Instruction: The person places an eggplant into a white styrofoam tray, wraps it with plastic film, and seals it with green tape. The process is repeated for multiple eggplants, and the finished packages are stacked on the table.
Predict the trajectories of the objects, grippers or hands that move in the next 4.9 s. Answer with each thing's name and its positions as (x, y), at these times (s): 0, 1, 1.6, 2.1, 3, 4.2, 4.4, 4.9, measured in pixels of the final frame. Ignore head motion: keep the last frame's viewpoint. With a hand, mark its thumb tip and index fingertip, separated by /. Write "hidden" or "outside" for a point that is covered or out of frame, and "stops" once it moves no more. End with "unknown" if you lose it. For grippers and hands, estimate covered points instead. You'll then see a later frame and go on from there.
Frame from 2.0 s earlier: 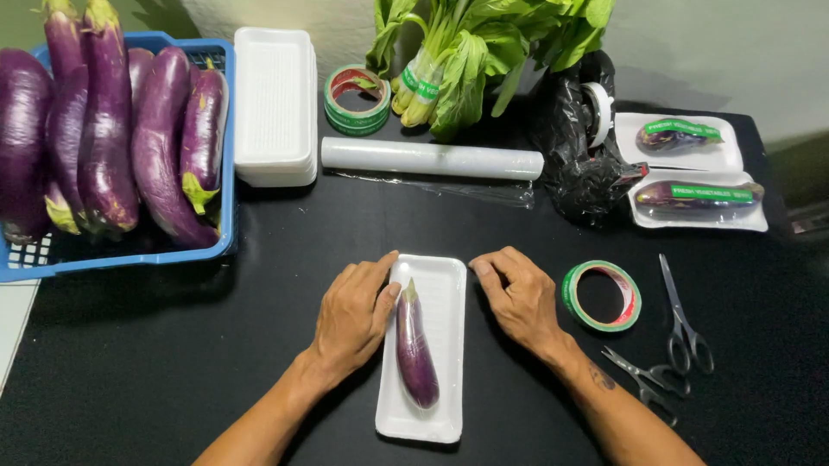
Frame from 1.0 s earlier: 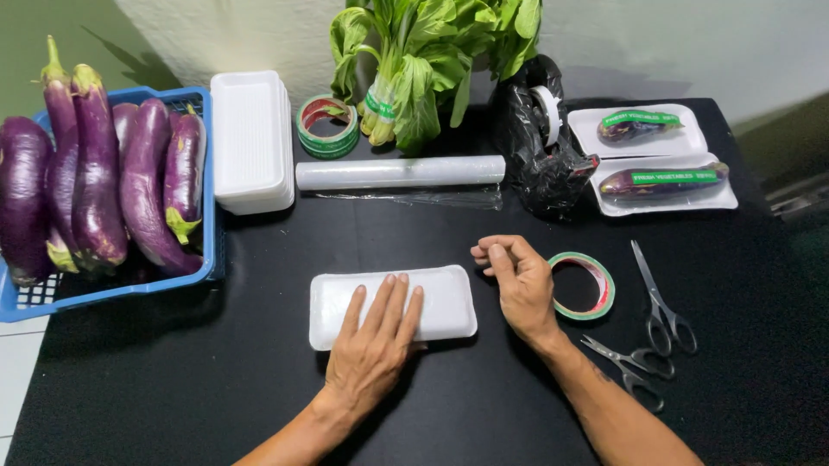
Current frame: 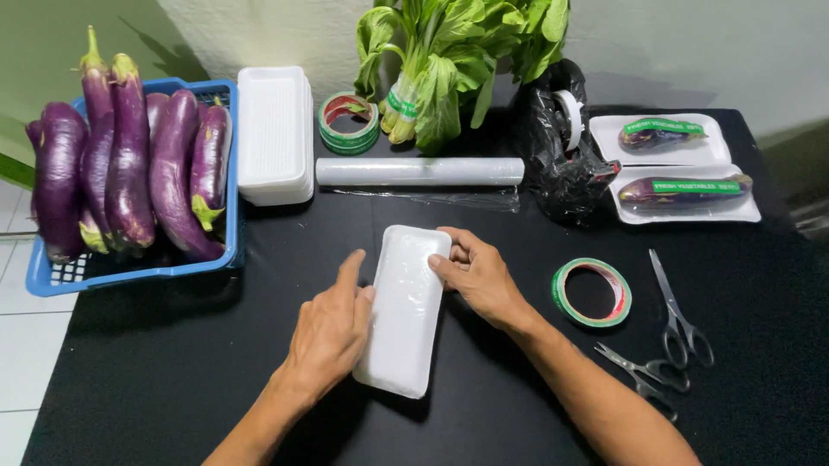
white foam tray with film-wrapped eggplant: (403, 311) (386, 292) (417, 300) stops
left hand: (365, 289)/(362, 256) (323, 251)/(331, 226) (372, 296)/(357, 256) (484, 259)/(477, 217) (570, 198)/(564, 172) (540, 238)/(537, 235) (463, 246)/(465, 250) (374, 261)/(374, 244)
right hand: (432, 260)/(432, 235) (418, 359)/(392, 255) (556, 330)/(572, 297) (633, 187)/(631, 183) (594, 186)/(597, 187) (535, 242)/(525, 250) (464, 269)/(465, 270) (392, 281)/(387, 276)

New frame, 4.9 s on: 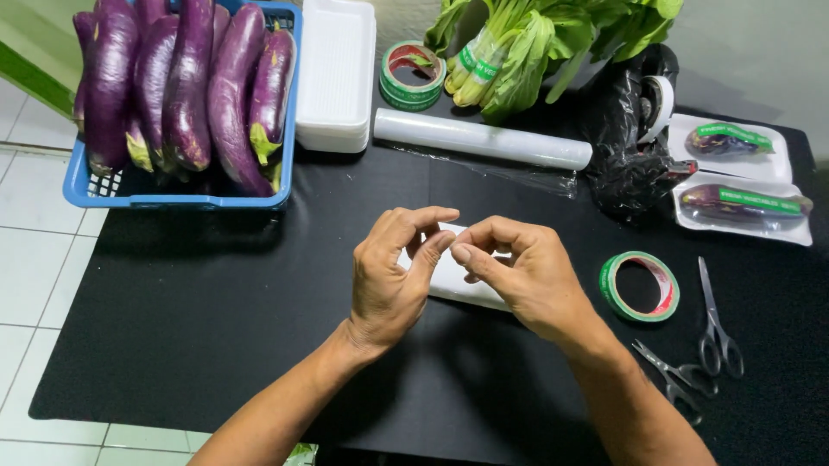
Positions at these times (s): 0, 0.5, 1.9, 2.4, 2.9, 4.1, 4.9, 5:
white foam tray with film-wrapped eggplant: (460, 268) (471, 271) (473, 272) (460, 288) stops
left hand: (452, 229)/(456, 211) (389, 309)/(397, 218) (418, 292)/(403, 218) (638, 209)/(638, 173) (634, 207)/(635, 180) (637, 237)/(630, 232) (412, 321)/(403, 213) (401, 321)/(399, 232)
right hand: (456, 253)/(451, 248) (403, 289)/(409, 292) (548, 223)/(547, 206) (665, 160)/(658, 166) (659, 194)/(661, 205) (651, 240)/(620, 242) (478, 277)/(479, 281) (479, 277)/(480, 279)

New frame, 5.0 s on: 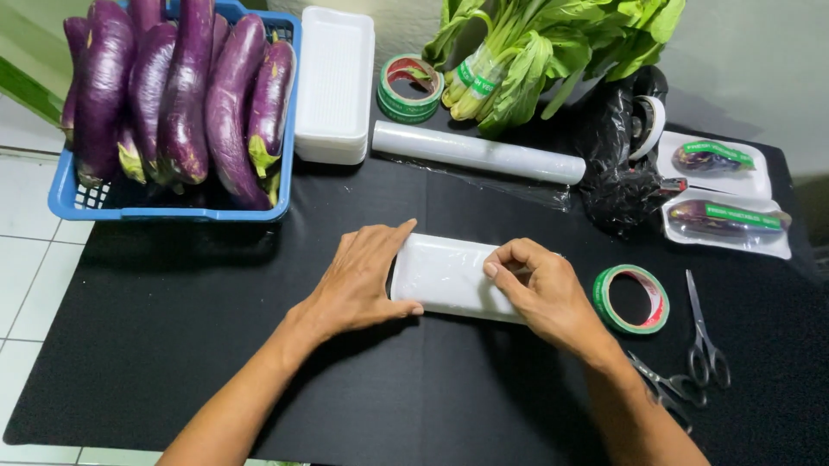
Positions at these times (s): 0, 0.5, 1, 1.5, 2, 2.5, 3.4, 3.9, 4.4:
white foam tray with film-wrapped eggplant: (469, 278) (474, 285) (476, 286) (475, 284) (474, 283) (480, 280) (497, 273) stops
left hand: (413, 311)/(411, 225) (413, 321)/(408, 249) (420, 324)/(407, 253) (420, 307)/(398, 237) (442, 324)/(443, 234) (431, 307)/(440, 234) (623, 218)/(627, 173) (632, 206)/(630, 183) (663, 186)/(633, 180)
right hand: (490, 267)/(490, 269) (417, 276)/(432, 287) (426, 280)/(451, 265) (563, 264)/(549, 266) (546, 301)/(539, 279) (600, 281)/(594, 263) (650, 168)/(651, 169) (659, 194)/(657, 209) (655, 200)/(654, 212)

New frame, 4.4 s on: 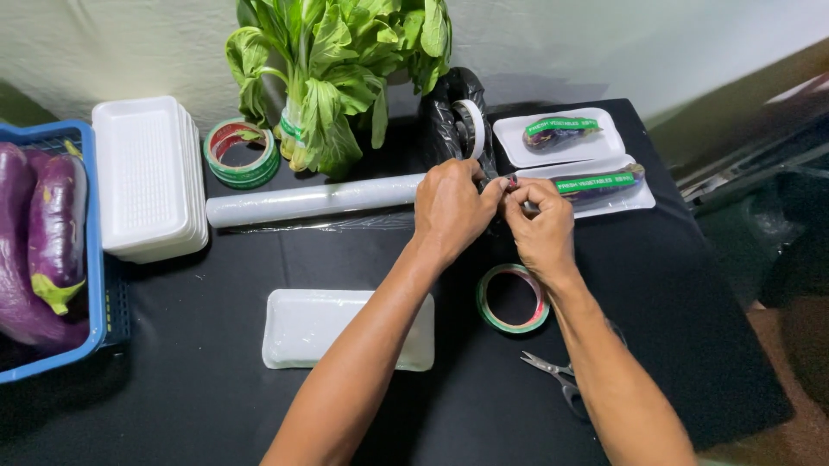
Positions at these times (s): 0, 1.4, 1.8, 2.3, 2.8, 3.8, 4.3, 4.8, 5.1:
white foam tray with film-wrapped eggplant: (347, 330) (347, 330) (339, 315) (363, 307) (355, 309) (351, 332) stops
small piece of clear tape: (510, 186) (304, 298) (307, 315) hidden hidden hidden hidden hidden hidden
left hand: (501, 184)/(480, 183) (280, 289)/(291, 290) (291, 339)/(245, 248) (315, 361)/(292, 268) (313, 344)/(296, 273) (413, 265)/(407, 221) (487, 210)/(482, 186) (509, 193)/(488, 188) (510, 193)/(487, 188)
right hand: (504, 196)/(508, 207) (327, 296)/(296, 272) (307, 315)/(312, 315) (319, 332)/(323, 334) (313, 320)/(318, 328) (530, 157)/(526, 159) (502, 161)/(499, 169) (514, 203)/(512, 208) (514, 204)/(514, 212)

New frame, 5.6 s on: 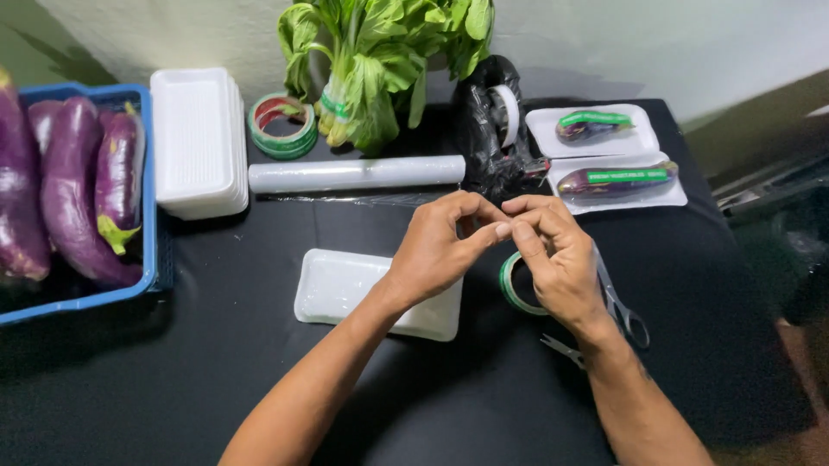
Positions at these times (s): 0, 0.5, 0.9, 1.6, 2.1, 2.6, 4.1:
white foam tray with film-wrapped eggplant: (378, 295) (378, 295) (378, 295) (380, 297) (398, 289) stops
small piece of clear tape: (510, 224) (425, 246) (389, 250) (388, 282) hidden hidden hidden
left hand: (507, 227)/(505, 220) (421, 245)/(417, 248) (369, 250)/(372, 250) (345, 267)/(350, 230) (381, 327)/(360, 243) (382, 336)/(366, 252) (383, 325)/(369, 252)
right hand: (517, 219)/(504, 229) (430, 248)/(428, 231) (427, 229)/(414, 233) (389, 293)/(392, 290) (382, 307)/(388, 315) (391, 286)/(388, 298) (412, 257)/(410, 209)

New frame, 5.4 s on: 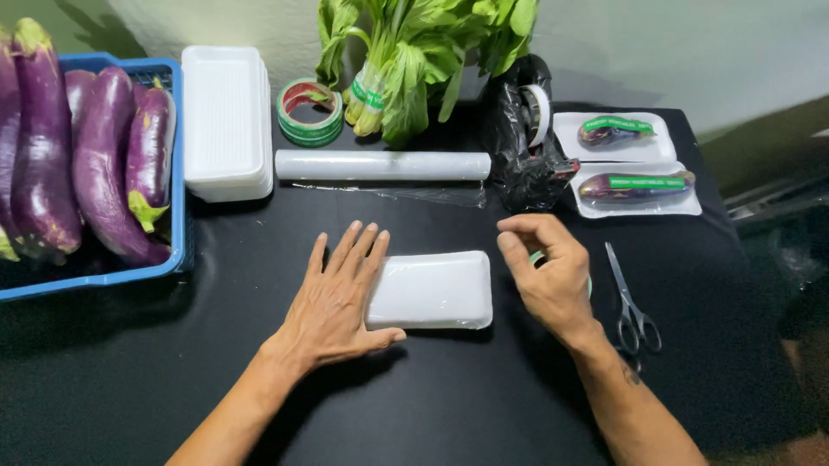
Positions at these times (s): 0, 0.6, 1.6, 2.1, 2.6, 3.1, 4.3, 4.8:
white foam tray with film-wrapped eggplant: (417, 291) (431, 291) (431, 291) (431, 291) (431, 291) (411, 289) (406, 285) (444, 256)
small piece of clear tape: hidden hidden hidden (573, 194) (523, 243) (497, 251) hidden hidden
left hand: (404, 337)/(387, 236) (536, 199)/(535, 168) (568, 171)/(538, 167) (568, 154)/(540, 162) (528, 236)/(526, 240) (467, 322)/(435, 217) (441, 326)/(451, 256) (414, 304)/(389, 248)
right hand: (502, 233)/(501, 225) (553, 157)/(552, 156) (561, 190)/(561, 197) (581, 197)/(571, 207) (514, 251)/(515, 247) (505, 254)/(506, 251) (460, 312)/(457, 276) (449, 310)/(482, 325)

